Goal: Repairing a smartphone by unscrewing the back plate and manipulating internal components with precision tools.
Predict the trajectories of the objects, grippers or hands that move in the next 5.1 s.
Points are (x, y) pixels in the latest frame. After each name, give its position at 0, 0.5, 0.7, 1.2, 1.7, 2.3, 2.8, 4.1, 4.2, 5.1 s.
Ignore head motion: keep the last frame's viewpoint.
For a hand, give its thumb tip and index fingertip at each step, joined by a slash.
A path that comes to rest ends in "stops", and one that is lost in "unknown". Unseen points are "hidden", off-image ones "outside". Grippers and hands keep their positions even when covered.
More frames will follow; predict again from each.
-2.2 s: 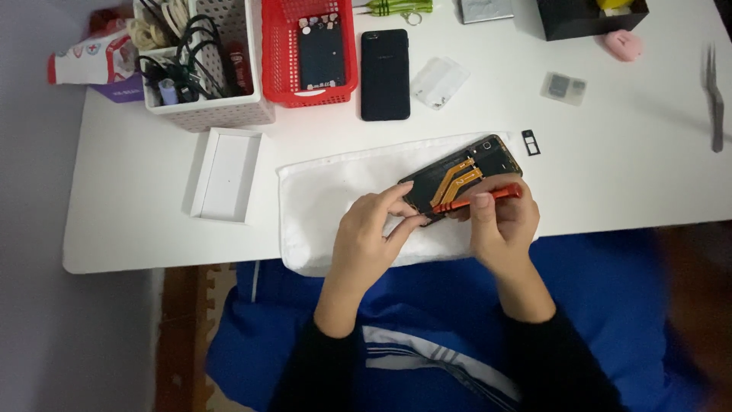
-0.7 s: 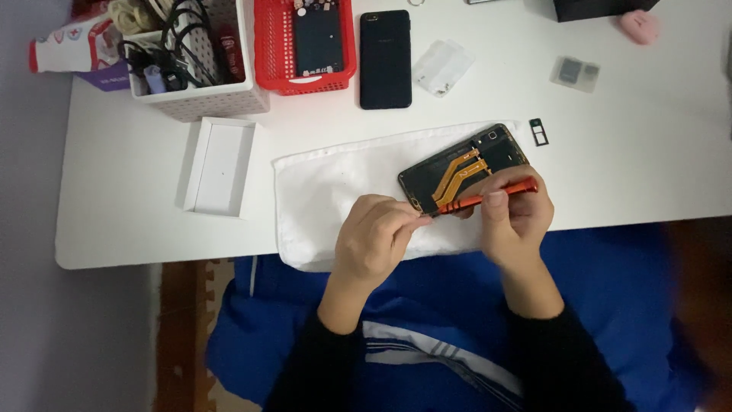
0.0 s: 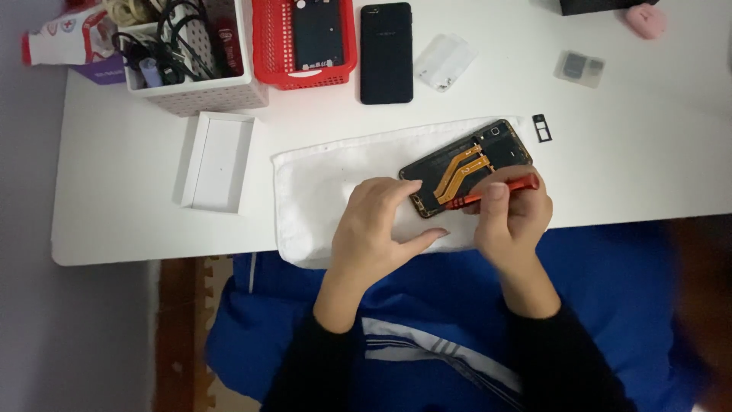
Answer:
red precision screwdriver: (489, 192) (479, 195) (479, 197) (475, 200) (433, 195) (428, 200) (435, 197) stops
left hand: (436, 230)/(417, 181) (440, 229)/(430, 178) (440, 229)/(431, 179) (440, 227)/(433, 188) (432, 205)/(426, 196) (450, 217)/(423, 201) (447, 211)/(426, 198) (446, 210)/(430, 200) (442, 208)/(442, 202) (429, 208)/(440, 204)
right hand: (500, 182)/(487, 186) (481, 183)/(475, 187) (476, 184)/(472, 190) (468, 192)/(467, 196) (407, 199)/(428, 200) (422, 194)/(415, 186) (436, 192)/(427, 184) stops

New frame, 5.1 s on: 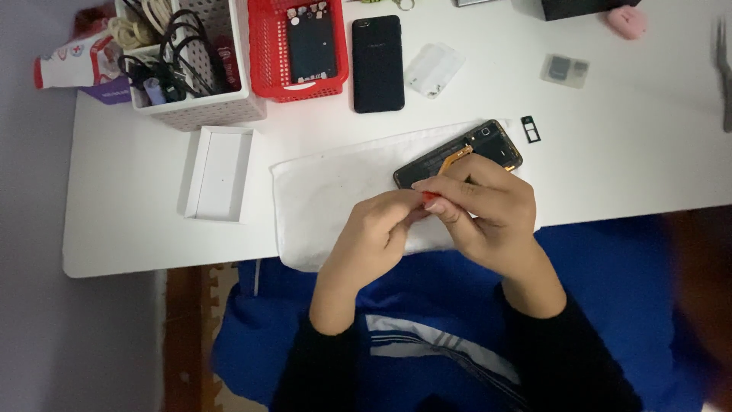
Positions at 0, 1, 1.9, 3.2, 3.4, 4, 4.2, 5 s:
red precision screwdriver: (429, 198) (428, 200) (428, 202) (473, 107) (473, 107) (477, 106) (480, 105) (468, 204)
left hand: (420, 209)/(430, 205) (434, 207)/(433, 200) (433, 210)/(430, 204) (438, 214)/(418, 168) (439, 214)/(419, 168) (440, 215)/(418, 168) (439, 214)/(417, 168) (417, 230)/(388, 164)
right hand: (424, 193)/(417, 184) (427, 194)/(416, 186) (429, 194)/(417, 189) (467, 107)/(464, 95) (468, 109)/(464, 98) (473, 105)/(471, 95) (476, 106)/(475, 96) (466, 205)/(463, 195)

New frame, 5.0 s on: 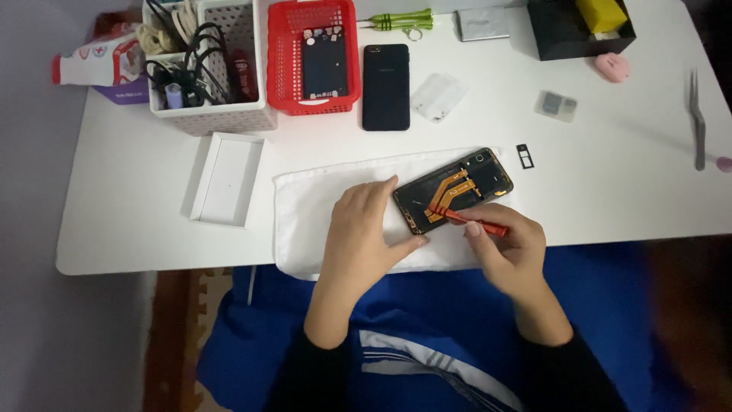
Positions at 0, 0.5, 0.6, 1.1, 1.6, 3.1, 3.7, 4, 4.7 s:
red precision screwdriver: (468, 221) (464, 222) (463, 221) (501, 208) (550, 198) (544, 220) (540, 220) (540, 220) (535, 205)
right hand: (466, 222)/(463, 212) (462, 222)/(457, 214) (461, 224)/(460, 214) (499, 207)/(494, 204) (557, 194)/(547, 194) (553, 209)/(548, 216) (546, 209)/(542, 217) (546, 209)/(541, 217) (535, 191)/(532, 201)

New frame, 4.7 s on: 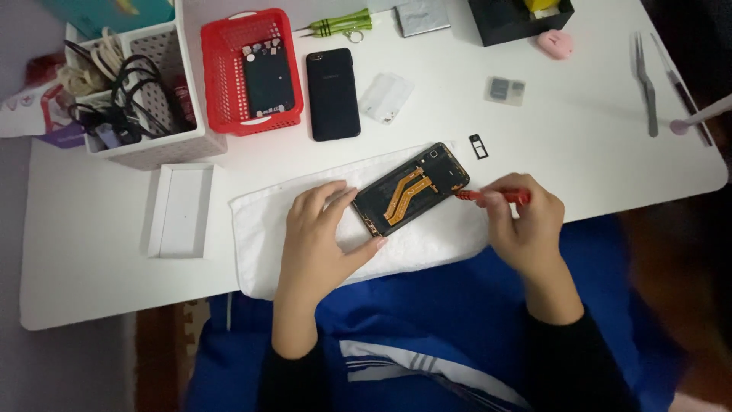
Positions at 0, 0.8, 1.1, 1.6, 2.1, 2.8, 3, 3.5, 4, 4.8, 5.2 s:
red precision screwdriver: (491, 196) (454, 146) (449, 172) (445, 180) (441, 188) (438, 186) (438, 186) hidden hidden hidden (484, 151)
left hand: (384, 243)/(357, 192) (453, 181)/(441, 183) (466, 183)/(456, 202) (464, 191)/(464, 187) (479, 202)/(462, 157) (457, 192)/(457, 191) (463, 190)/(445, 179) (469, 189)/(447, 181) (457, 191)/(455, 183) (456, 198)/(449, 195) (444, 242)/(410, 183)
right hand: (489, 182)/(488, 192) (437, 157)/(458, 160) (450, 151)/(455, 148) (451, 164)/(441, 133) (453, 159)/(444, 134) (448, 166)/(436, 137) (444, 166)/(433, 136) (457, 155)/(443, 127) (449, 163)/(436, 135) (450, 164)/(437, 136) (465, 161)/(466, 164)

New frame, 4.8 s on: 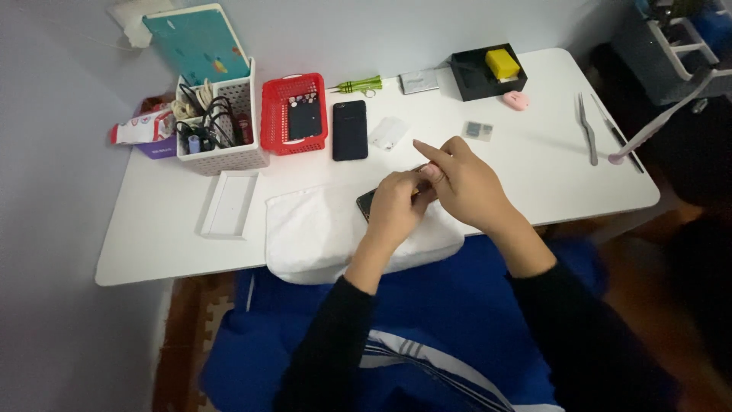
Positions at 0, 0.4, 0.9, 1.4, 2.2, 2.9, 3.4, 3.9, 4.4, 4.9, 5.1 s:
red precision screwdriver: hidden (457, 164) (440, 133) (412, 131) (422, 132) (418, 132) (425, 131) (451, 156) (451, 162) (445, 164) (442, 165)
left hand: (434, 196)/(429, 193) (422, 223)/(399, 182) (399, 226)/(381, 186) (395, 220)/(380, 185) (395, 221)/(380, 187) (394, 160)/(388, 136) (392, 160)/(386, 138) (399, 171)/(389, 168) (397, 177)/(398, 178) stops
right hand: (426, 164)/(419, 149) (442, 171)/(444, 175) (437, 126)/(437, 131) (413, 125)/(414, 128) (421, 124)/(422, 128) (419, 125)/(419, 128) (424, 122)/(424, 128) (450, 148)/(448, 156) (447, 153)/(447, 160) (440, 158)/(440, 162) (437, 160)/(438, 163)

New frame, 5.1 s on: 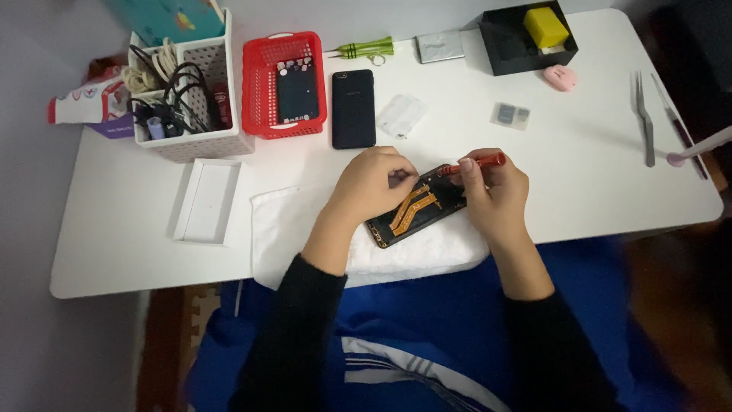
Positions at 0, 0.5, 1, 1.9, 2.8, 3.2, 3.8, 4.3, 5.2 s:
red precision screwdriver: (470, 165) (471, 165) (451, 150) (427, 157) (427, 162) (425, 165) (427, 162) (433, 163) hidden
left hand: (414, 179)/(416, 176) (414, 174)/(419, 168) (427, 176)/(427, 158) (430, 162)/(431, 157) (434, 174)/(433, 152) (435, 171)/(437, 158) (436, 168)/(425, 157) stops
right hand: (465, 159)/(464, 162) (463, 158)/(463, 161) (432, 150)/(448, 161) (423, 137)/(419, 124) (423, 140)/(416, 127) (422, 141)/(414, 128) (425, 141)/(417, 128) (431, 137)/(422, 125) (432, 138)/(418, 130)

